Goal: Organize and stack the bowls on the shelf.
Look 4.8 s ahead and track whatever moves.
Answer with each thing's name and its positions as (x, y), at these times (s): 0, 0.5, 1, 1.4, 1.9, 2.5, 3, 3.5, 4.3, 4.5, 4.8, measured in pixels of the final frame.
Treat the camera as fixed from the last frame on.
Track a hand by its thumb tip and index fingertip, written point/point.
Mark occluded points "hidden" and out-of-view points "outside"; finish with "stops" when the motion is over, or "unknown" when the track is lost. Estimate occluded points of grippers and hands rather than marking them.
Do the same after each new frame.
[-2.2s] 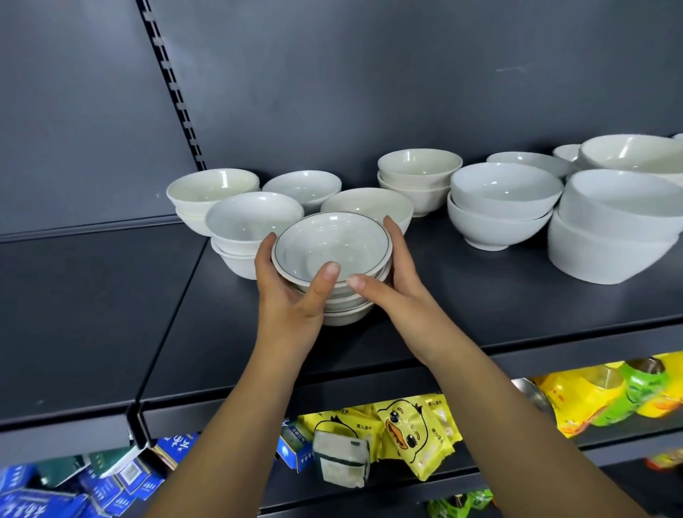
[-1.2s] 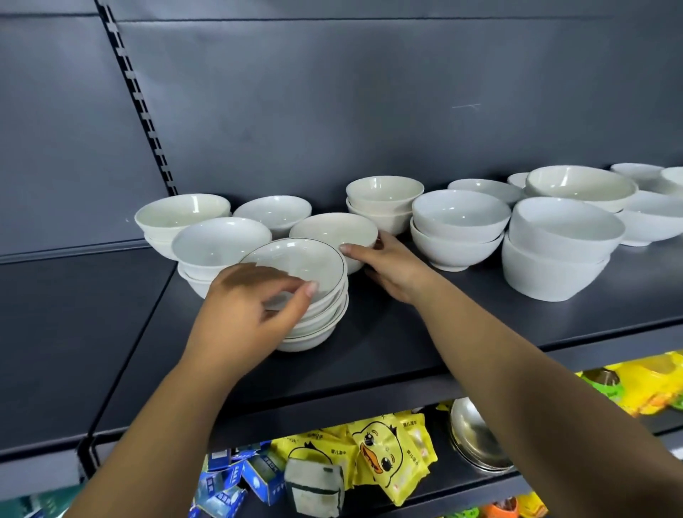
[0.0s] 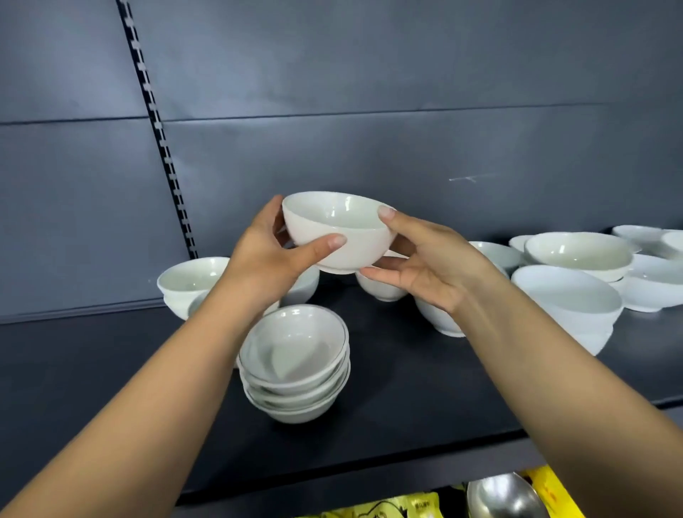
cream bowl: (338, 231) (395, 205) (382, 239) (388, 249) (387, 250) (389, 232) (277, 200) (85, 380) (181, 400) (189, 392) (189, 384)
left hand: (349, 236)/(319, 210) (392, 215)/(384, 195) (379, 255)/(368, 241) (388, 266)/(373, 258) (386, 276)/(371, 256) (384, 225)/(375, 224) (272, 210)/(257, 185) outside/(32, 379) (110, 448)/(119, 401) (123, 446)/(134, 393) (95, 328)/(117, 308)
right hand: (372, 214)/(368, 221) (408, 207)/(415, 199) (392, 248)/(401, 243) (400, 263)/(411, 262) (395, 261)/(413, 265) (395, 221)/(409, 230) (298, 208)/(314, 201) (43, 352)/(110, 364) (129, 453)/(149, 405) (145, 441)/(173, 396) (147, 375)/(196, 345)

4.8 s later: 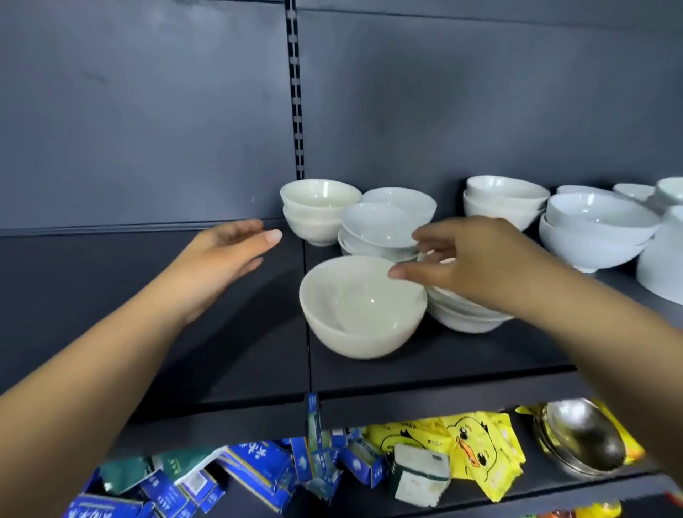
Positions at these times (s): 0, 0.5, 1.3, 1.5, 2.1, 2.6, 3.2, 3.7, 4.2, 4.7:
pair of nested cream bowls: (319, 210) (321, 209) (289, 169) (282, 104) (513, 47) (550, 111) (514, 172) stops
left hand: (280, 230)/(271, 217) (329, 226)/(304, 196) (294, 189)/(280, 164) (292, 113)/(273, 103) (531, 46)/(481, 14) (554, 138)/(552, 106) (521, 199)/(517, 166) (519, 201)/(520, 170) (544, 165)/(522, 161) outside
right hand: (380, 272)/(396, 252) (331, 174)/(363, 178) (308, 140)/(317, 152) (316, 40)/(319, 79) outside/(567, 21) (602, 96)/(580, 101) (566, 173)/(525, 179) (563, 179)/(525, 184) (621, 135)/(604, 138) outside

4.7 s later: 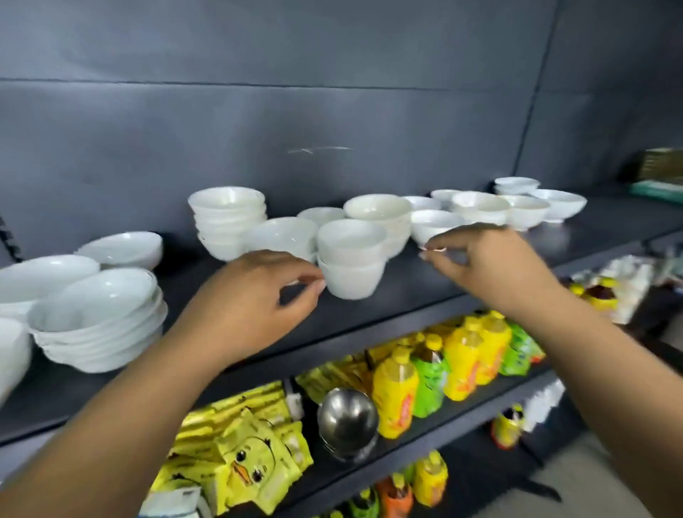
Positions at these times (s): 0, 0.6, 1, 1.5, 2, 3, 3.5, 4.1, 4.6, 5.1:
white footed bowl: (434, 228) (434, 228) (434, 228) (437, 228) (438, 233) (574, 228) (583, 214) (573, 226) (581, 228) (580, 233)
white footed bowl: (560, 205) (560, 205) (560, 205) (560, 205) (560, 205) (560, 205) (558, 202) (583, 203) (607, 191) (599, 200)
left hand: (322, 281)/(322, 281) (439, 330)/(423, 332) (438, 290)/(433, 286) (421, 271)/(416, 270) (418, 271)/(417, 273) (612, 223)/(551, 216) (625, 213)/(559, 202) (606, 229)/(546, 209) (612, 229)/(554, 206) (608, 228)/(547, 203)
right hand: (419, 248)/(424, 250) (540, 347)/(537, 343) (504, 269)/(499, 264) (446, 231)/(446, 229) (449, 236)/(445, 224) (608, 220)/(579, 218) (570, 205)/(574, 199) (591, 203)/(583, 199) (632, 200)/(599, 183) (622, 206)/(595, 190)

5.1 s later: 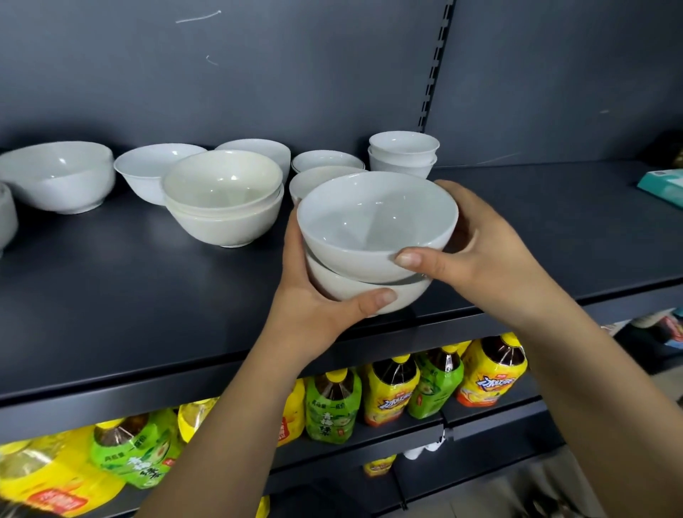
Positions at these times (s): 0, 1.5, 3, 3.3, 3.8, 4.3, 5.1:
white footed bowl: (365, 284) (272, 297) (35, 284) stops
white footed bowl: (377, 225) (264, 239) (7, 232) stops
cream bowl: (315, 182) (315, 182) (335, 200) (341, 202) (364, 187) (321, 131) (274, 177)
pair of nested cream bowls: (223, 198) (223, 198) (223, 198) (226, 196) (238, 197) (265, 212) (278, 235)
left hand: (392, 297)/(324, 202) (307, 311)/(218, 219) (234, 248)/(235, 229) (254, 224)/(170, 197) (264, 210)/(185, 172) (273, 232)/(226, 181) (263, 207)/(241, 157)
right hand: (401, 259)/(402, 193) (293, 291)/(290, 199) (330, 220)/(364, 188) (332, 216)/(363, 180) (378, 188)/(378, 172) (334, 141)/(349, 120) (287, 196)/(293, 160)

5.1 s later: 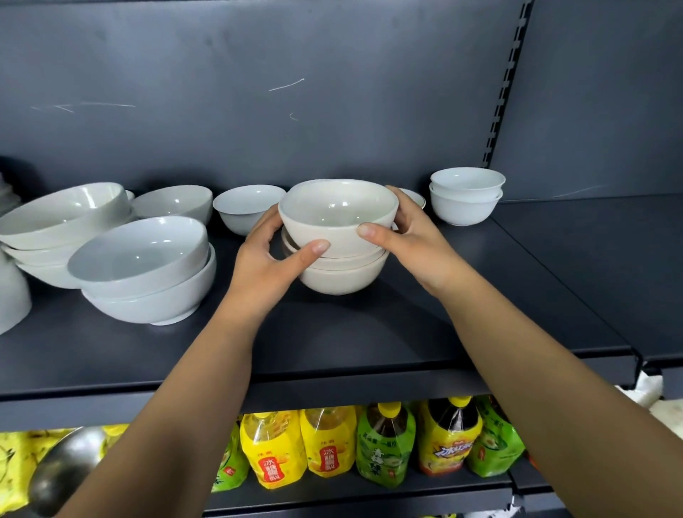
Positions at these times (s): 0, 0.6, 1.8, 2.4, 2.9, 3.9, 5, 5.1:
cream bowl: (338, 216) (335, 222) (297, 215) (295, 208) (295, 208) (295, 208) hidden hidden
pair of nested cream bowls: (339, 267) (337, 270) (312, 261) (304, 255) (304, 255) (304, 255) hidden hidden
shallow dark-rimmed bowl: (412, 199) (412, 199) (402, 221) (441, 277) (442, 275) hidden outside outside
left hand: (328, 242)/(312, 199) (313, 227)/(312, 205) (319, 251)/(242, 197) (370, 274)/(309, 231) (441, 303)/(395, 266) unknown
right hand: (349, 233)/(356, 200) (344, 247)/(354, 212) (401, 234)/(414, 231) (470, 318)/(482, 249) (459, 307)/(448, 257) unknown

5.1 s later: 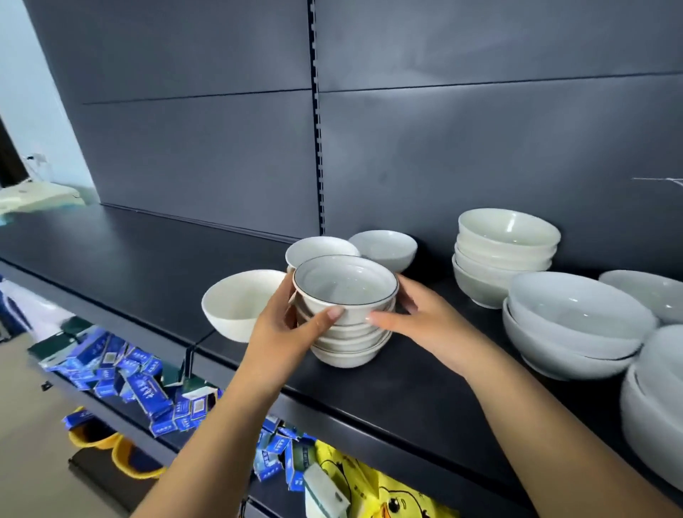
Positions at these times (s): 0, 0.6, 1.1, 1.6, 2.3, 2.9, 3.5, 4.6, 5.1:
stack of dark-rimmed bowls: (347, 340) (401, 326) (417, 315) stops
cream bowl: (241, 304) (241, 304) (241, 304) (241, 304) (253, 314) (271, 323) (447, 196) (510, 219) (511, 216)
shallow dark-rimmed bowl: (346, 287) (404, 281) (423, 276) stops
left hand: (345, 310)/(332, 269) (400, 294)/(385, 258) (388, 288)/(364, 252) (169, 349)/(200, 338) (195, 349)/(211, 331) (238, 302)/(268, 280) (448, 196)/(438, 169) (501, 237)/(501, 218) (524, 174)/(511, 149)
right hand: (360, 316)/(359, 269) (424, 292)/(414, 269) (452, 275)/(461, 258) (266, 320)/(301, 291) (242, 329)/(277, 292) (295, 295)/(303, 289) (488, 178)/(477, 183) (527, 238)/(523, 229) (584, 205)/(601, 181)

